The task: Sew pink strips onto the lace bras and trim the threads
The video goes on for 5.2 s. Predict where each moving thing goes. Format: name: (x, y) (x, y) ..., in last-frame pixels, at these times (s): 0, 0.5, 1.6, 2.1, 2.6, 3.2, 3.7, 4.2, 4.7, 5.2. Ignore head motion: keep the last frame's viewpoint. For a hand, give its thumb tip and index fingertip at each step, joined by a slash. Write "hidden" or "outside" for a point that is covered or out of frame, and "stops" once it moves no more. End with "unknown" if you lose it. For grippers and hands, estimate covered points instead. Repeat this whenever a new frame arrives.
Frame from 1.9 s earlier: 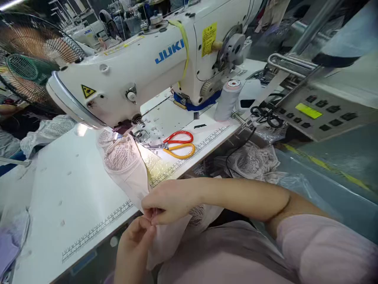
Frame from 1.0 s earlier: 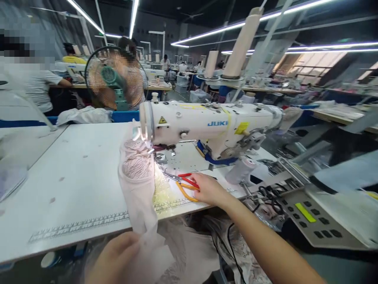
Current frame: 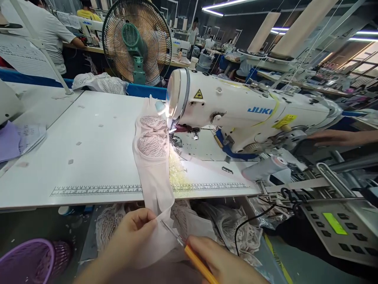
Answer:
red and orange scissors: (190, 251) (184, 250) hidden hidden (218, 209) (179, 242) (179, 236) (188, 238) (192, 243) (199, 241)
pale pink lace bra: (158, 248) (158, 250) hidden hidden (172, 238) (146, 261) (145, 241) (166, 246) (154, 246) (156, 234)
right hand: outside/(199, 262) outside/(194, 261) (175, 255)/(180, 242) unknown

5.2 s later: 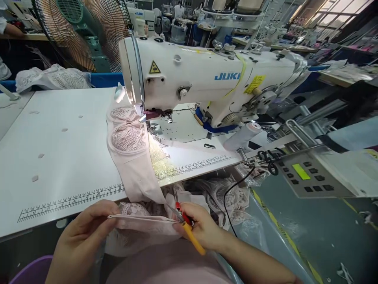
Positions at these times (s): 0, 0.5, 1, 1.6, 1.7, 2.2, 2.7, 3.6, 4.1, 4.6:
red and orange scissors: (185, 222) (173, 210) (170, 226) (165, 221) (163, 222) (169, 218) (174, 219) (175, 206) (168, 209) (170, 202)
pale pink lace bra: (141, 230) (147, 230) (139, 231) (137, 231) (137, 228) (139, 225) (142, 227) (165, 237) (161, 239) (155, 254)
left hand: (119, 212)/(112, 214) (128, 220)/(129, 223) (128, 212)/(123, 213) (125, 208)/(122, 210) (125, 208)/(122, 208) (127, 212)/(121, 204) (127, 207)/(126, 209) (150, 214)/(151, 219) (156, 223)/(156, 222) (152, 221)/(141, 235)
right hand: (173, 225)/(188, 226) (175, 215)/(178, 214) (163, 233)/(159, 224) (163, 226)/(166, 222) (162, 225)/(167, 224) (161, 225)/(170, 219) (163, 224)/(174, 219) (159, 214)/(166, 209) (156, 212)/(168, 210) (157, 229)/(162, 210)

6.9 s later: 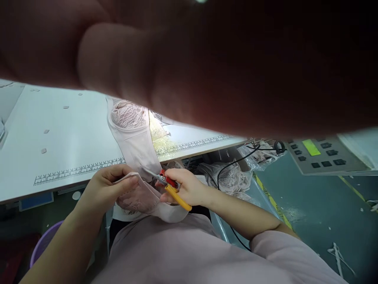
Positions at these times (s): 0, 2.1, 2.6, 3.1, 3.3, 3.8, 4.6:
red and orange scissors: (168, 185) (206, 179) (191, 183) (190, 184) (188, 186) (190, 182) (199, 182)
pale pink lace bra: (148, 201) (108, 196) (121, 213) (154, 196) (176, 199) (175, 197) (148, 201)
right hand: (155, 202)/(171, 189) (190, 178)/(191, 178) (183, 186)/(191, 188) (183, 187)/(195, 185) (183, 189)/(194, 187) (180, 190)/(193, 183) (186, 184)/(190, 183)

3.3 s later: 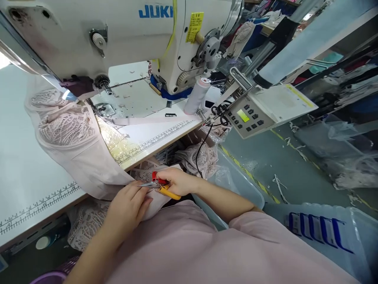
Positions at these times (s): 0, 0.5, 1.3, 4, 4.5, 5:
red and orange scissors: (160, 186) (161, 182) (171, 178) (178, 223) (173, 211) (127, 167)
pale pink lace bra: (151, 205) (150, 203) (124, 219) (108, 263) (109, 254) (14, 199)
left hand: (151, 197)/(151, 191) (153, 193)/(153, 199) (105, 220)/(106, 215) outside unknown
right hand: (156, 191)/(166, 185) (153, 193)/(164, 182) (159, 185)/(163, 182) (171, 214)/(171, 218) (163, 209)/(167, 213) (133, 155)/(128, 161)

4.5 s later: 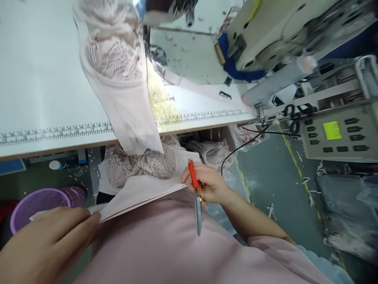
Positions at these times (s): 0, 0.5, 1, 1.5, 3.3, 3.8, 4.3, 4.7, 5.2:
red and orange scissors: (197, 192) (164, 128) (205, 117) (157, 143) (190, 153) (195, 165) (187, 160) (187, 161) (190, 159)
pale pink lace bra: (124, 200) (49, 106) (53, 109) (51, 109) (130, 184) (120, 193) (144, 177) (166, 177) (175, 173)
right hand: (186, 185)/(189, 190) (176, 116)/(168, 121) (198, 120)/(200, 122) (166, 133)/(158, 137) (178, 168)/(185, 159) (178, 175)/(184, 167) (177, 164)/(185, 162) (176, 167)/(183, 162) (177, 163)/(184, 159)

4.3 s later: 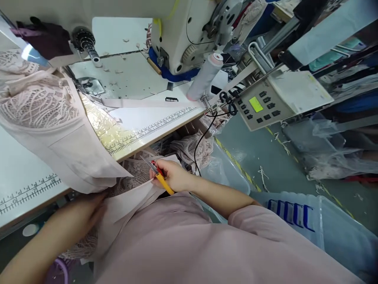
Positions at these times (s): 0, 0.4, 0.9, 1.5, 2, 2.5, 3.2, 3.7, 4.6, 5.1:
red and orange scissors: (159, 175) (156, 178) (158, 175) (166, 186) (166, 189) (168, 189) (158, 185) (170, 179) (164, 177) (134, 209)
pale pink lace bra: (118, 215) (140, 205) (147, 197) (142, 201) (141, 204) (142, 203) (143, 207) (125, 217) (129, 209) (106, 240)
right hand: (150, 184)/(157, 178) (146, 189)/(153, 180) (142, 188)/(153, 177) (163, 205)/(168, 184) (163, 211)/(170, 188) (163, 210)/(172, 189) (148, 202)/(165, 185) (157, 193)/(163, 189) (155, 185)/(151, 179) (135, 220)/(133, 214)

